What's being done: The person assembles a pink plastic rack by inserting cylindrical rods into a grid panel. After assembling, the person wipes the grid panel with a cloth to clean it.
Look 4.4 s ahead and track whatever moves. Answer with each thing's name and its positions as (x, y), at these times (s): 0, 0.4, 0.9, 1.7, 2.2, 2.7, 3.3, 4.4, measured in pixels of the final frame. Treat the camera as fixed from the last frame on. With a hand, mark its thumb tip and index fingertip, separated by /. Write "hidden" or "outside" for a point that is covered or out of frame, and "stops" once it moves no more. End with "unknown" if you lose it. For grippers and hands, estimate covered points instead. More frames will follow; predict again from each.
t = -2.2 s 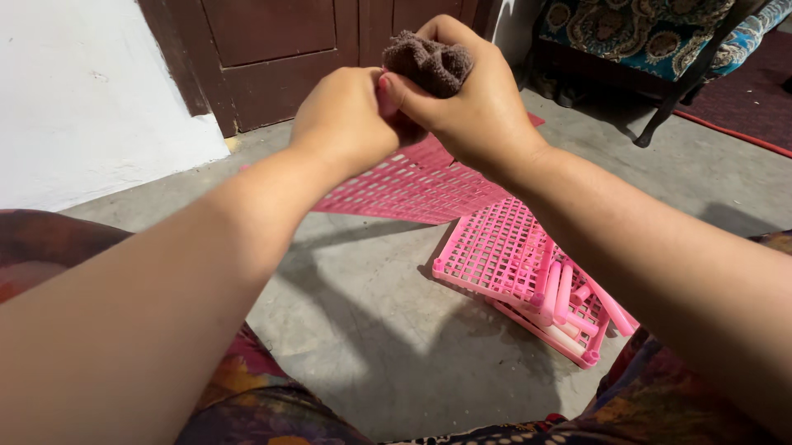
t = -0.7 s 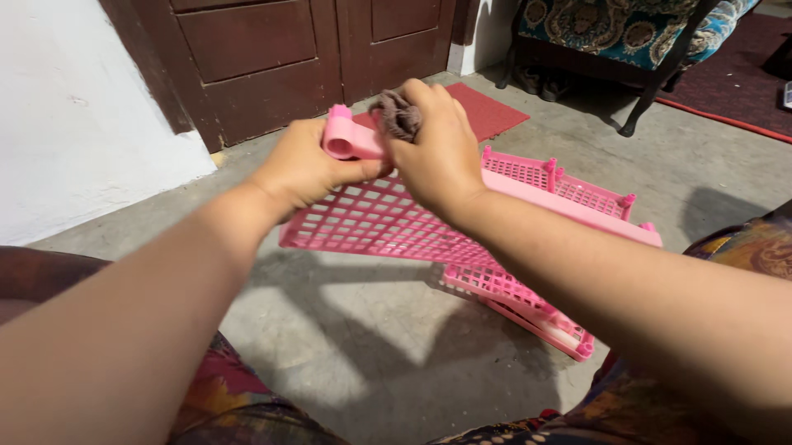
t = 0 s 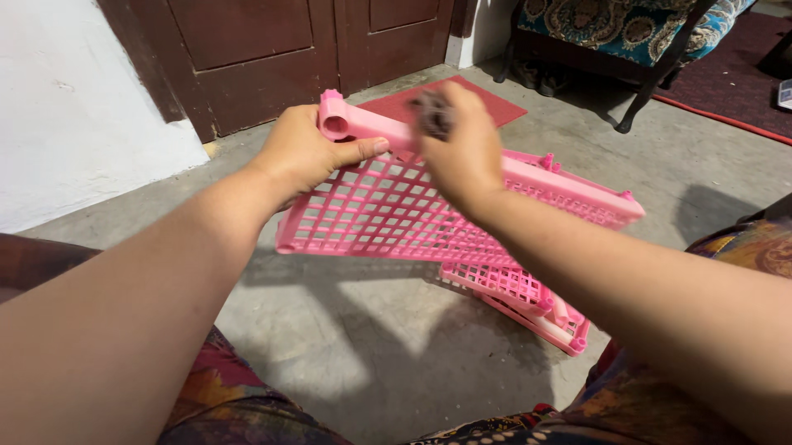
pink plastic grid panel: (439, 204) (427, 220) (437, 204) (432, 215) (446, 209) (447, 202) (449, 205) (455, 205)
brown cloth: (432, 114) (351, 87) (407, 52) (382, 93) (398, 73) (424, 41) (403, 50) (532, 146)
left hand: (381, 150)/(368, 139) (394, 152)/(389, 130) (406, 158)/(389, 139) (402, 162)/(392, 138) (412, 163)/(396, 141) (416, 159)/(405, 139) (418, 162)/(404, 136) (376, 153)/(362, 151)
right hand: (418, 120)/(434, 106) (324, 91)/(344, 75) (379, 70)/(393, 58) (363, 101)/(366, 82) (367, 92)/(373, 81) (392, 64)/(393, 59) (371, 76)/(378, 68) (516, 148)/(515, 142)

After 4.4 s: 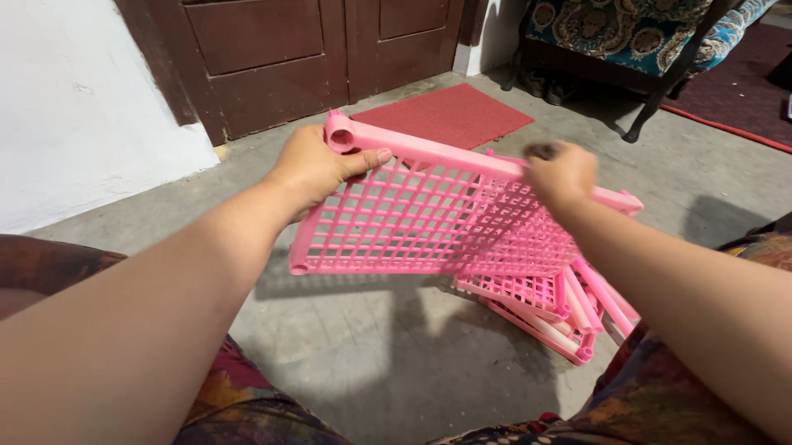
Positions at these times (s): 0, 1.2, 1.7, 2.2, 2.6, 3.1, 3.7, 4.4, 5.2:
pink plastic grid panel: (464, 210) (364, 204) (326, 211) (361, 158) (491, 113) (423, 143) (414, 151) (406, 149) (408, 141)
brown cloth: (541, 152) (449, 131) (525, 127) (538, 56) (376, 133) (513, 78) (473, 88) (532, 94) (534, 87)
left hand: (386, 157)/(372, 155) (383, 199)/(375, 157) (362, 194)/(355, 176) (339, 165)/(345, 146) (406, 181)/(397, 175) (420, 151)/(403, 132) (411, 155)/(402, 139) (379, 153)/(376, 130) unknown
right hand: (525, 154)/(524, 148) (435, 135)/(451, 152) (502, 128)/(508, 132) (506, 48)/(508, 59) (372, 136)/(386, 123) (496, 77)/(515, 71) (460, 97)/(473, 75) (514, 90)/(527, 87) outside/(520, 30)

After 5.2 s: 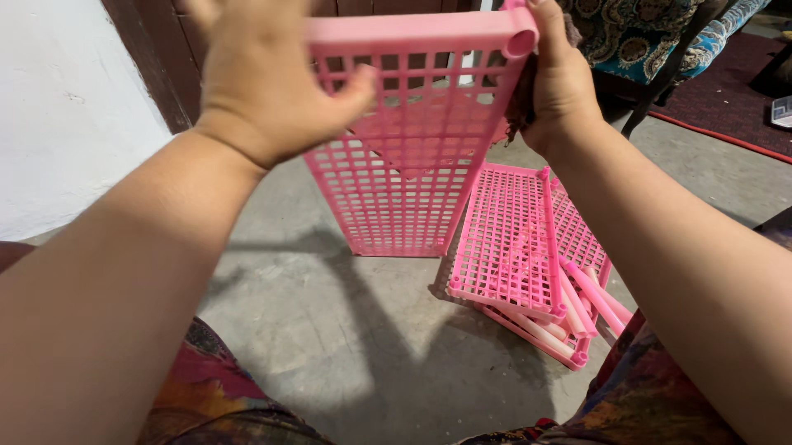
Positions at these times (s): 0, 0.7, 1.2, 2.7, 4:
pink plastic grid panel: (402, 146) (409, 181) (405, 165) (495, 122) (393, 149)
brown cloth: (525, 93) (477, 57) (479, 34) (545, 58) (408, 75)
right hand: outside/(510, 37) (440, 7)/(439, 18) (454, 5)/(448, 25) (519, 57)/(537, 44) (384, 6)/(394, 30)

